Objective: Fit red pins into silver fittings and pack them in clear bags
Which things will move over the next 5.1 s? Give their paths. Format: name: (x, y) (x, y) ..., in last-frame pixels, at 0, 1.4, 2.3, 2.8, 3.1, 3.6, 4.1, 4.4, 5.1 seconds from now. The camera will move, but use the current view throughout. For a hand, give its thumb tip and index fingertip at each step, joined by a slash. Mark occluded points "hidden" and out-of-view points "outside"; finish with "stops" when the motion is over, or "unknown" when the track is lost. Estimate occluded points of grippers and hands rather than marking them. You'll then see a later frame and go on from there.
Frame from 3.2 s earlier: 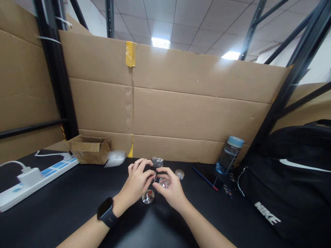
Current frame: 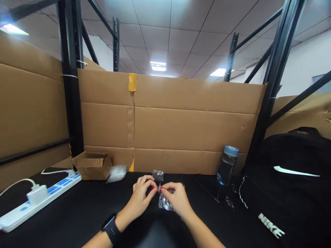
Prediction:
round silver fitting: hidden hidden hidden (176, 209) (170, 207) (167, 201) (164, 200) (163, 199) (159, 197)
round silver fitting: (159, 189) (168, 186) stops
red pin: (159, 189) (164, 186) (170, 185) stops
small clear plastic bag: (165, 202) (165, 202) (163, 206) (163, 203) (161, 203) (161, 204) (160, 204) (160, 205) (160, 198)
left hand: (156, 189)/(156, 190) (151, 187)/(155, 180) (162, 221)/(165, 220) (159, 237)/(169, 221) (158, 238)/(169, 224) (154, 238)/(167, 224) (149, 234)/(163, 226) (150, 225)/(158, 223) (154, 202)/(152, 201)
right hand: (159, 189)/(159, 191) (167, 190)/(167, 181) (174, 191)/(172, 180) (177, 221)/(176, 213) (171, 216)/(171, 213) (167, 211)/(164, 195) (159, 202)/(159, 188) (161, 200)/(160, 188) (166, 199)/(166, 200)

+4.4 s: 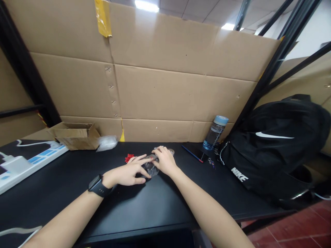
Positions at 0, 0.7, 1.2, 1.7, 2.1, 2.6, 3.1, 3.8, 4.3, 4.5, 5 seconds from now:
round silver fitting: (154, 162) (152, 161) (152, 159) (152, 159) (152, 160) (152, 161) (152, 161) (146, 152) (132, 146) (128, 144) (128, 144)
small clear plastic bag: (152, 166) (151, 160) (151, 159) (151, 162) (151, 161) (151, 161) (151, 161) (145, 152) (135, 148) (132, 147) (127, 143)
left hand: (143, 180)/(150, 179) (146, 164)/(145, 164) (145, 161)/(142, 158) (144, 163)/(147, 163) (147, 164)/(149, 162) (146, 161)/(149, 158) (144, 161)/(148, 156) (140, 153)/(138, 146) unknown
right hand: (153, 162)/(152, 153) (157, 162)/(158, 162) (159, 161)/(157, 153) (159, 166)/(153, 161) (155, 161)/(153, 161) (157, 162)/(153, 154) (157, 161)/(152, 156) (157, 156)/(156, 149) (160, 154)/(159, 148) (160, 156)/(158, 148) (161, 157)/(159, 150)

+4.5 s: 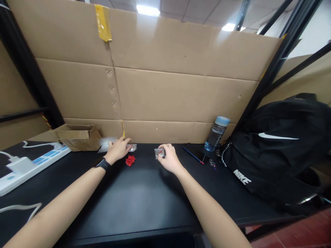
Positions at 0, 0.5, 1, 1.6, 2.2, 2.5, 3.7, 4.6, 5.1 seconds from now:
round silver fitting: (160, 153) (159, 153) (159, 153) (160, 158) (160, 157) (160, 157) (159, 157) (155, 160) (153, 162)
red pin: (160, 153) hidden hidden (159, 158) hidden hidden (159, 158) (156, 161) (154, 163)
small clear plastic bag: (159, 153) (158, 153) (158, 153) (158, 158) (158, 157) (157, 157) (158, 158) (153, 162) (153, 162)
left hand: (132, 145)/(131, 141) (133, 150)/(133, 147) (133, 148)/(134, 148) (158, 180)/(161, 173) (156, 179)/(159, 166) (158, 177)/(161, 163) (155, 177)/(160, 168) (152, 180)/(157, 173) (148, 168)/(149, 168)
right hand: (160, 157)/(158, 149) (161, 158)/(159, 151) (163, 159)/(159, 153) (160, 166)/(160, 157) (162, 162)/(159, 158) (164, 158)/(161, 157) (163, 153)/(162, 155) (158, 163)/(156, 163) (157, 165)/(156, 164)

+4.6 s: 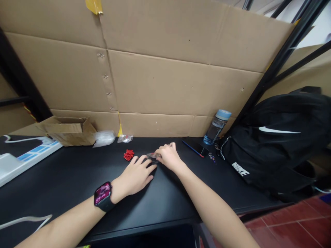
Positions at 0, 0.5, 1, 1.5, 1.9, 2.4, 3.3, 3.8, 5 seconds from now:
round silver fitting: (155, 155) (153, 157) (152, 156) (141, 142) (136, 139) stops
red pin: (156, 156) (154, 157) (153, 156) (147, 149) (143, 144) (138, 139) (138, 139) (138, 139) hidden
small clear plastic bag: (153, 156) (153, 157) (152, 156) (140, 142) (134, 139) (137, 138) stops
round silver fitting: hidden hidden hidden (170, 147) (170, 147) (170, 148) (170, 147) (171, 144) (152, 151)
red pin: hidden hidden hidden hidden hidden hidden (143, 156) (151, 166) (150, 152)
left hand: (153, 175)/(157, 168) (148, 162)/(148, 162) (147, 164)/(150, 160) (123, 150)/(125, 149) (128, 151)/(131, 150) (131, 150)/(130, 152) (140, 154)/(138, 156) (151, 165)/(150, 166) (149, 152)/(150, 153)
right hand: (157, 157)/(156, 157) (157, 159)/(156, 158) (153, 160)/(154, 155) (147, 145)/(143, 143) (144, 141)/(141, 139) (171, 152)/(168, 145) (170, 152)/(168, 144) (172, 149)/(169, 141) (149, 161)/(152, 145)

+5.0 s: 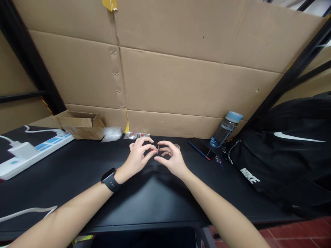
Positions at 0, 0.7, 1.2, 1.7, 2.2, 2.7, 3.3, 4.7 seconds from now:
round silver fitting: (158, 150) (157, 151) (157, 152) (157, 156) (159, 161) (162, 166) stops
red pin: (155, 151) (155, 152) (155, 152) (157, 157) (162, 160) (162, 166) stops
round silver fitting: hidden hidden hidden (176, 147) (176, 148) (176, 148) (176, 147) (162, 149)
left hand: (155, 150)/(156, 151) (155, 151)/(156, 152) (153, 150)/(155, 151) (156, 153)/(156, 150) (146, 146)/(149, 145) (136, 153)/(139, 153) (140, 151)/(140, 154) (155, 151)/(153, 151)
right hand: (155, 159)/(159, 144) (155, 162)/(159, 145) (155, 163)/(157, 153) (159, 158)/(158, 159) (164, 159)/(164, 160) (173, 154)/(171, 147) (176, 152)/(174, 145) (163, 156)/(163, 142)

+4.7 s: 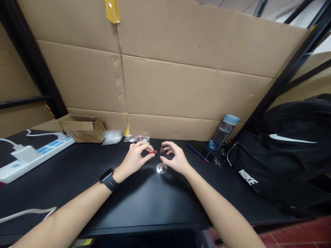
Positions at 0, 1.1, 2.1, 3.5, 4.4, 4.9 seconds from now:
round silver fitting: (161, 151) (156, 154) (158, 157) (166, 158) (176, 173) (176, 172)
red pin: (154, 152) (154, 154) (155, 156) (168, 157) (177, 170) (177, 170)
left hand: (154, 154)/(153, 153) (153, 154)/(155, 155) (154, 158)/(156, 151) (157, 165)/(160, 151) (110, 142)/(110, 142) (110, 138)/(110, 139)
right hand: (162, 158)/(162, 145) (154, 163)/(158, 150) (160, 157)/(159, 158) (171, 157)/(171, 158) (177, 166)/(175, 164) (178, 159)/(175, 157)

